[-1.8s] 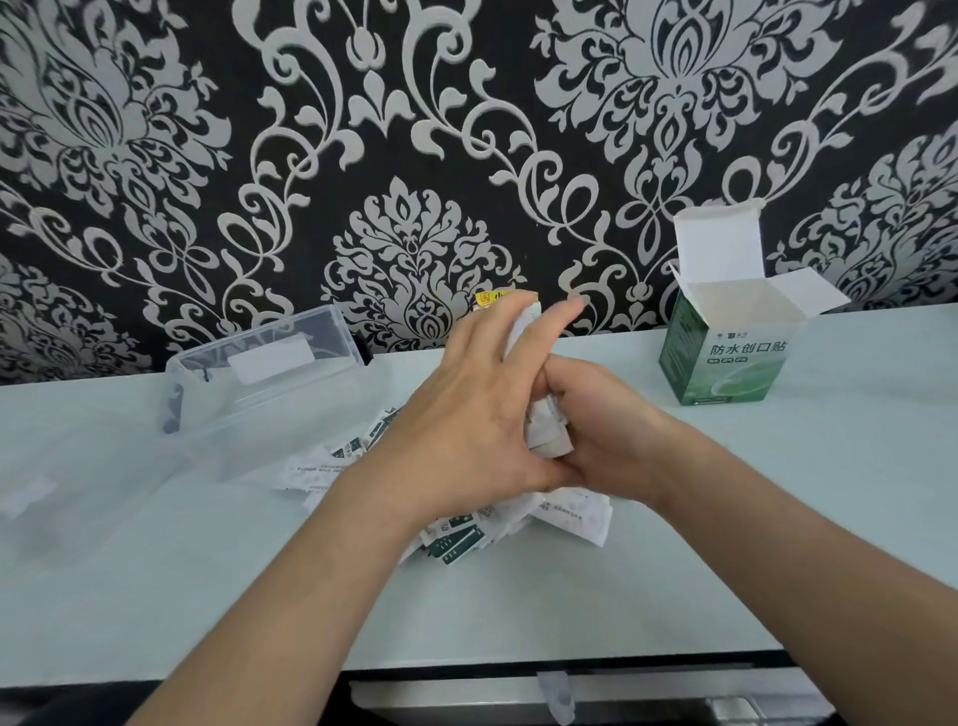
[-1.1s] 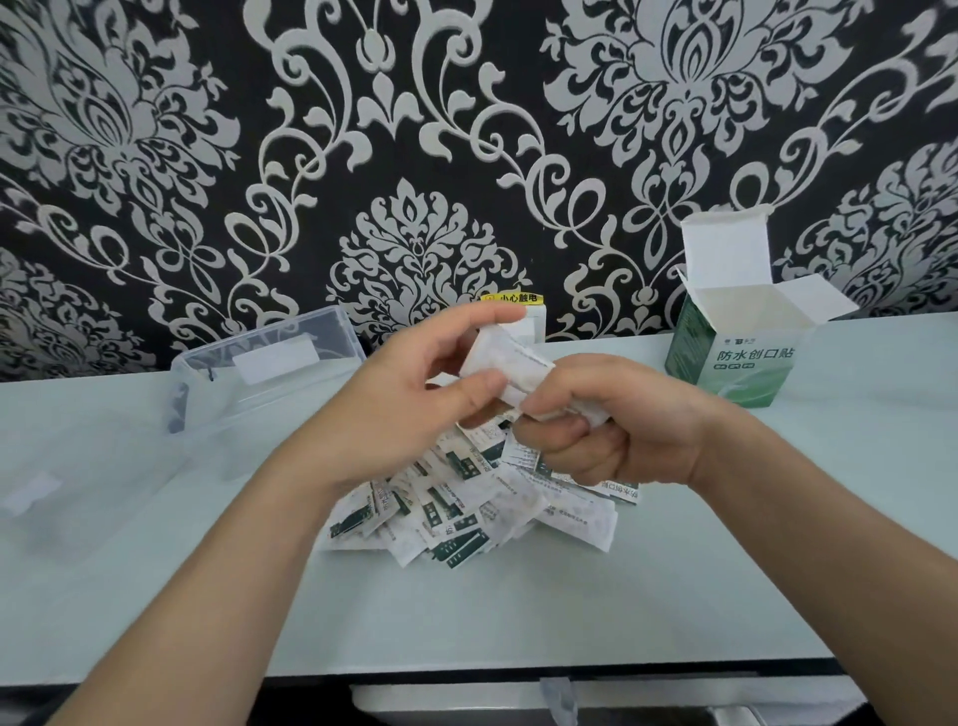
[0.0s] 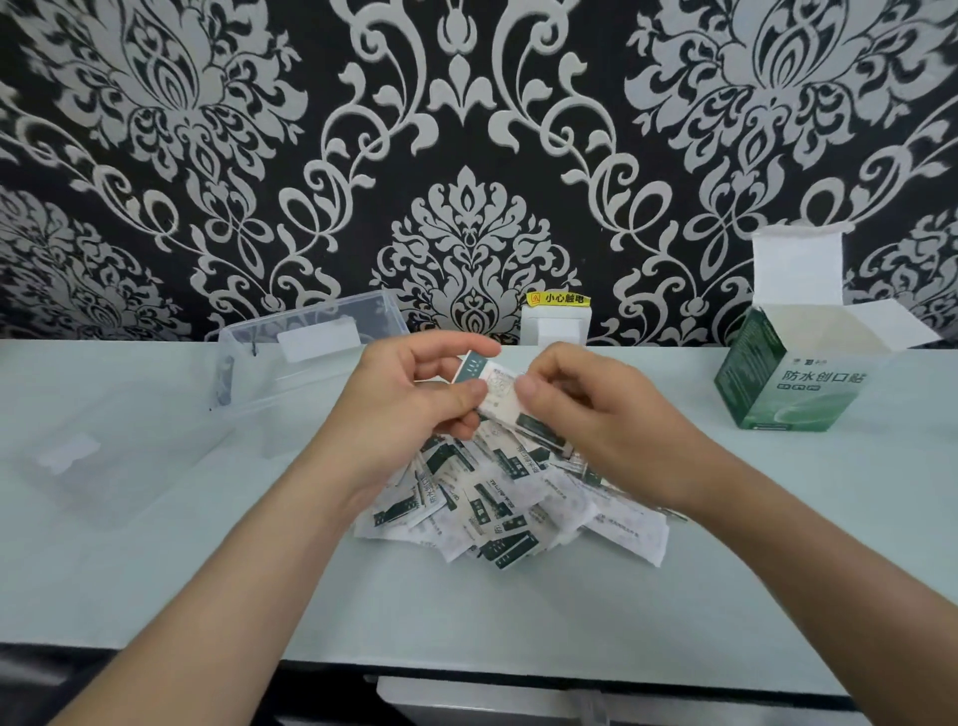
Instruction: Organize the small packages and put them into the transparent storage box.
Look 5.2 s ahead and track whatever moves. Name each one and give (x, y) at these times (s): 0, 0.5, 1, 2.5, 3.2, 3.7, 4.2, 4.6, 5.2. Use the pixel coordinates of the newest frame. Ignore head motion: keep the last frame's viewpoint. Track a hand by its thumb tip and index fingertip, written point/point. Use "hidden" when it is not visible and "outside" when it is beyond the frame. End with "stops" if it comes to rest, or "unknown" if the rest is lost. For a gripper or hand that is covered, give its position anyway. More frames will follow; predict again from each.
first stack of bandage packets: (512, 400) (332, 363) (277, 350) (260, 294) (262, 273) (274, 300) (281, 387) (286, 394) (288, 393)
left hand: (485, 391)/(502, 350) (324, 346)/(334, 303) (229, 359)/(246, 346) (243, 245)/(248, 294) (307, 268)/(289, 216) (343, 337)/(323, 249) (262, 326)/(275, 316) (262, 326)/(275, 314) (271, 295)/(291, 294)
right hand: (509, 380)/(534, 402) (342, 353)/(340, 358) (297, 343)/(309, 341) (259, 286)/(235, 311) (274, 279)/(273, 293) (274, 294)/(278, 306) (288, 396)/(292, 380) (317, 380)/(308, 378) (333, 293)/(331, 314)

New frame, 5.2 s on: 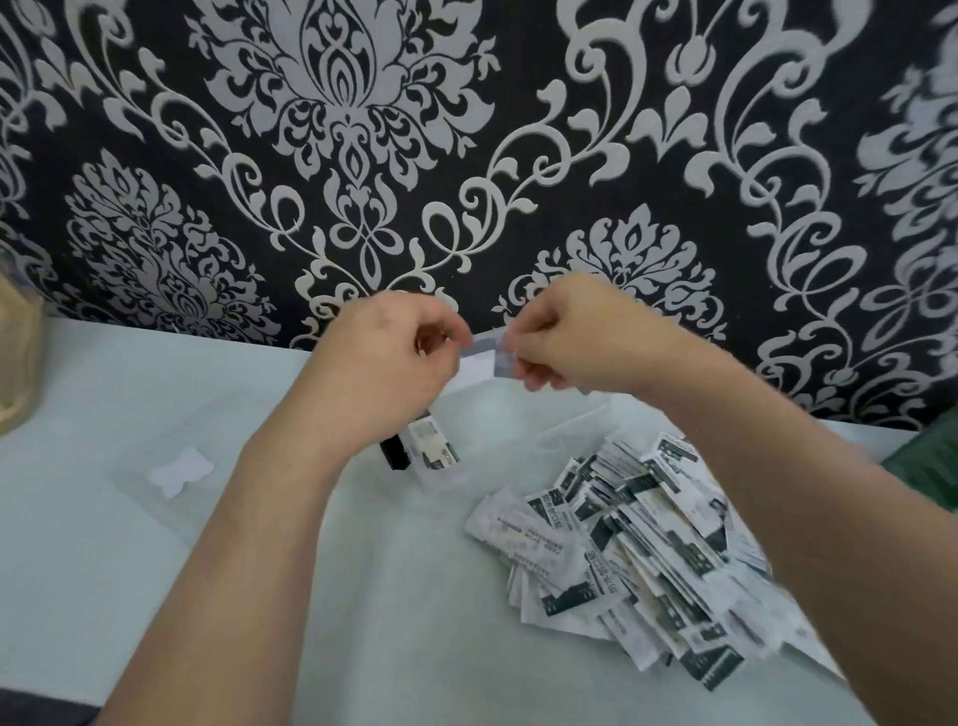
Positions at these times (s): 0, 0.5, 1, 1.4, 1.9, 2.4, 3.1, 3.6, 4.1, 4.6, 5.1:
second stack of bandage packets: hidden hidden (710, 495) (728, 472) (697, 503) (704, 483) (747, 525) (770, 525) (709, 523) (735, 524) (704, 569)
left hand: (454, 335)/(477, 336) (559, 574)/(617, 501) (561, 540)/(609, 494) (569, 534)/(618, 532) (640, 515)/(697, 517) (682, 466)/(640, 418) (757, 464)/(738, 442) (831, 612)/(774, 404) (752, 594)/(707, 489) (736, 443)/(698, 463) (678, 442)/(630, 496)
right hand: (513, 337)/(504, 359) (651, 577)/(654, 482) (717, 494)/(748, 537) (727, 466)/(708, 471) (695, 487)/(667, 470) (715, 480)/(689, 444) (731, 490)/(677, 503) (728, 504)/(694, 535) (694, 503)/(642, 540) (727, 537)/(691, 543) (697, 571)/(653, 559)

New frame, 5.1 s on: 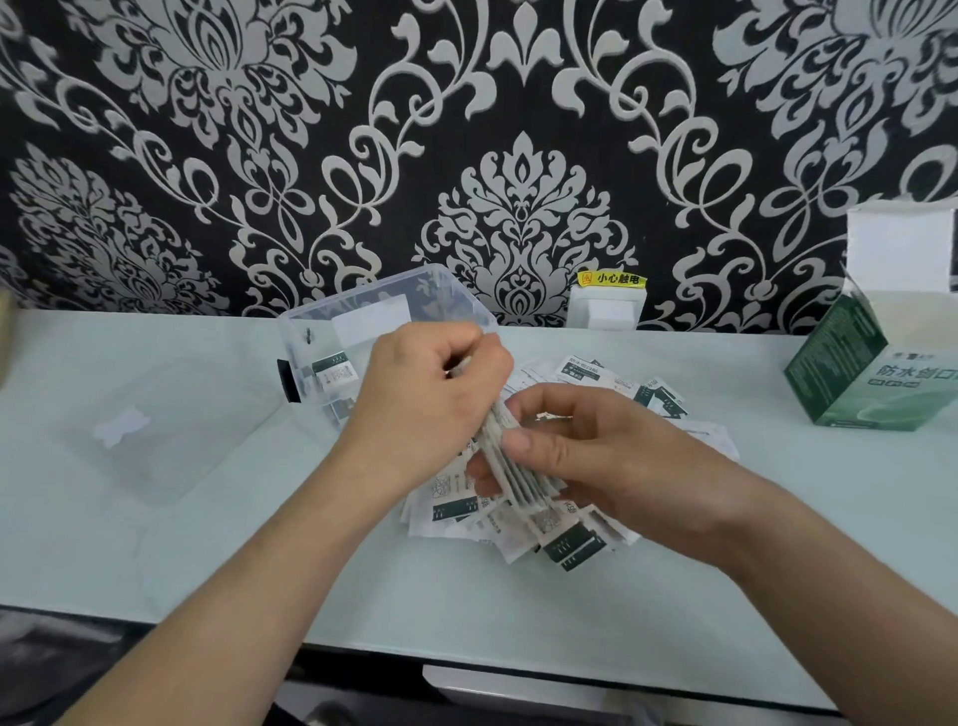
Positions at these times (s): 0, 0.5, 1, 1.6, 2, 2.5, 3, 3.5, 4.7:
second stack of bandage packets: (509, 445) (526, 406) (538, 393) (366, 314) (358, 362) stops
left hand: (495, 338)/(461, 394) (565, 343)/(526, 298) (589, 454)/(586, 366) (323, 328)/(344, 331) (318, 336)/(343, 351) (324, 333)/(341, 349) (325, 306)/(341, 296) (411, 410)/(407, 381) (488, 485)/(490, 446)
right hand: (497, 445)/(494, 451) (515, 428)/(510, 432) (533, 393)/(497, 397) (358, 331)/(378, 312) (367, 377)/(383, 355) (378, 363)/(379, 353) (396, 332)/(386, 338) (424, 293)/(418, 315) (504, 486)/(513, 436)

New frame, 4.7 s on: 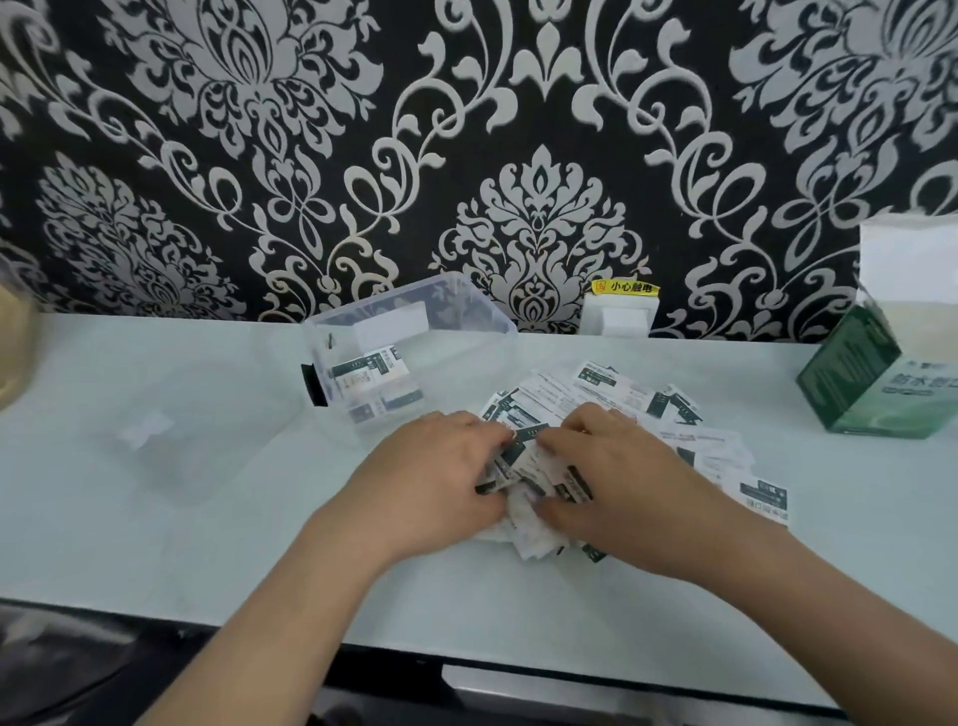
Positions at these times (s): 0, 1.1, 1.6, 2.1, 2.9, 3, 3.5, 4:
third stack of bandage packets: (542, 472) (608, 396) (618, 388) (597, 431) (647, 365) (643, 387) (626, 448) (601, 438)
left hand: (510, 488)/(511, 450) (543, 422)/(554, 388) (654, 603)/(657, 500) (557, 443)/(555, 435) (559, 417)/(564, 395) (555, 401)/(551, 370) (577, 414)/(607, 377) (595, 454)/(617, 372)
right hand: (527, 489)/(533, 440) (591, 400)/(609, 437) (599, 385)/(627, 420) (569, 461)/(596, 458) (618, 359)/(611, 403) (625, 341)/(590, 400) (612, 346)/(536, 433) (579, 462)/(571, 481)

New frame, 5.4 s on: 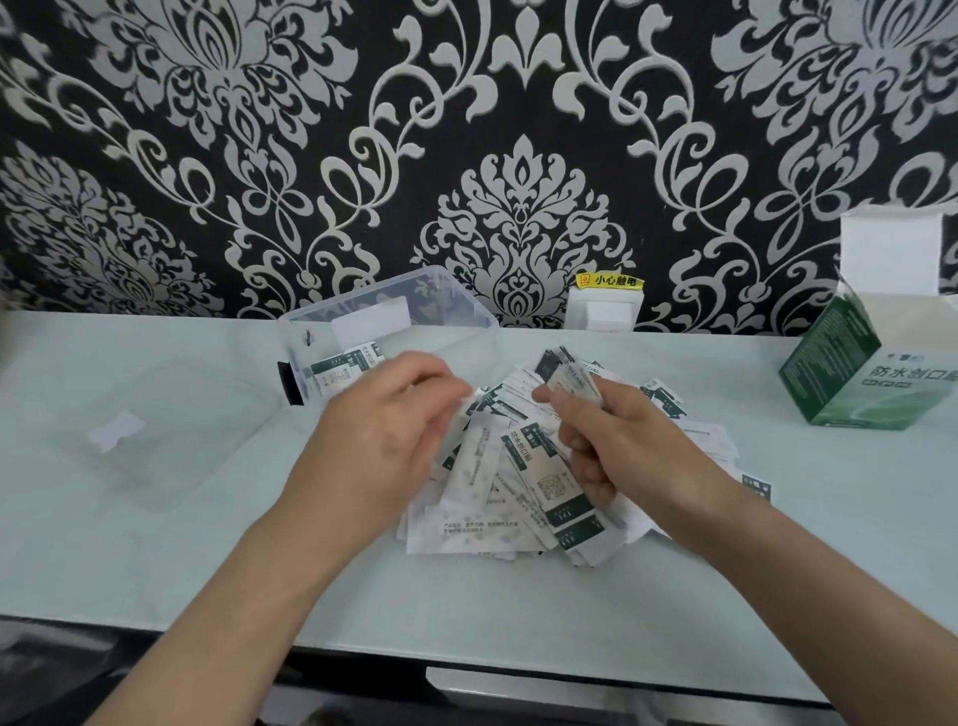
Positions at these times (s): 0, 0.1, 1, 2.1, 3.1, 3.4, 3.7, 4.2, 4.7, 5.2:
third stack of bandage packets: (572, 386) (578, 374) (550, 404) (519, 447) (476, 293) (416, 270) (438, 281) (462, 296) (451, 314) (428, 308)
left hand: (456, 392)/(465, 383) (432, 355)/(446, 336) (614, 477)/(582, 373) (510, 378)/(517, 415) (541, 370)/(526, 207) (414, 249)/(397, 205) (318, 194)/(307, 175) (508, 345)/(474, 236) (488, 345)/(464, 266) (401, 261)/(418, 279)
right hand: (547, 387)/(543, 410) (556, 373)/(538, 396) (568, 445)/(563, 457) (485, 479)/(524, 466) (474, 288)/(438, 293) (412, 291)/(390, 253) (432, 293)/(405, 266) (444, 278)/(426, 288) (434, 313)/(413, 328) (427, 300)/(395, 303)

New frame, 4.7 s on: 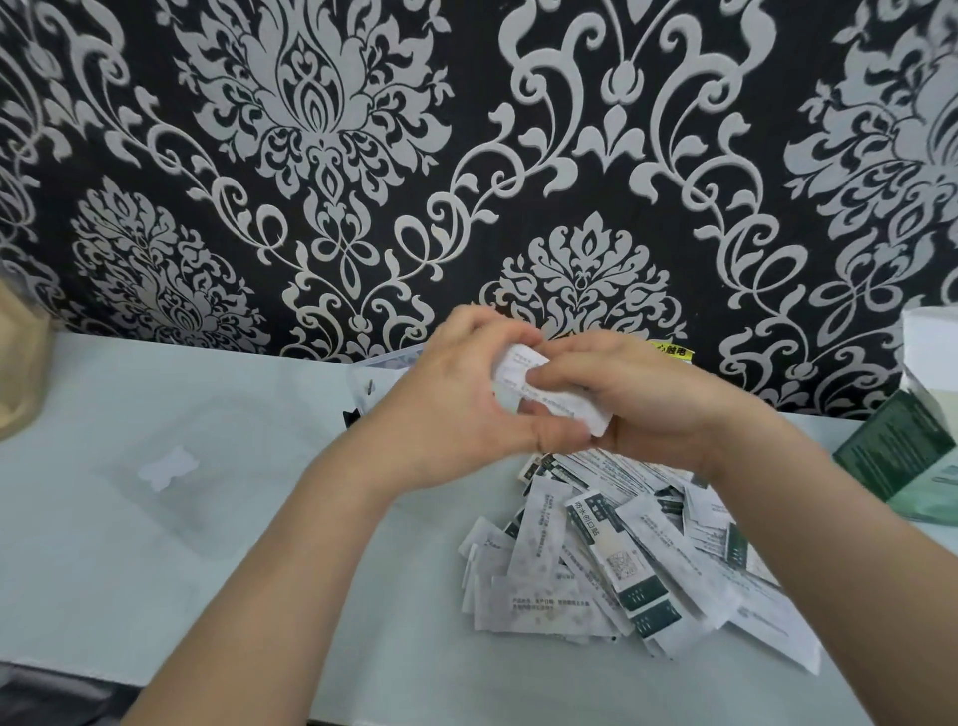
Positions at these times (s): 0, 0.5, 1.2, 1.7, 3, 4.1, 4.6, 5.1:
third stack of bandage packets: (548, 389) (522, 379) (504, 374) (483, 366) (463, 411) stops
fourth stack of bandage packets: hidden hidden hidden hidden hidden (638, 454) (642, 461) (659, 446)
left hand: (599, 429)/(557, 340) (492, 329)/(509, 348) (484, 372)/(501, 339) (469, 358)/(484, 333) (428, 417)/(432, 436) (660, 533)/(635, 498) (616, 464)/(610, 428) (644, 453)/(657, 405)
right hand: (524, 384)/(500, 396) (521, 371)/(486, 370) (520, 340)/(501, 376) (481, 385)/(485, 361) (464, 391)/(464, 391) (626, 464)/(627, 423) (649, 473)/(621, 432) (669, 474)/(661, 439)

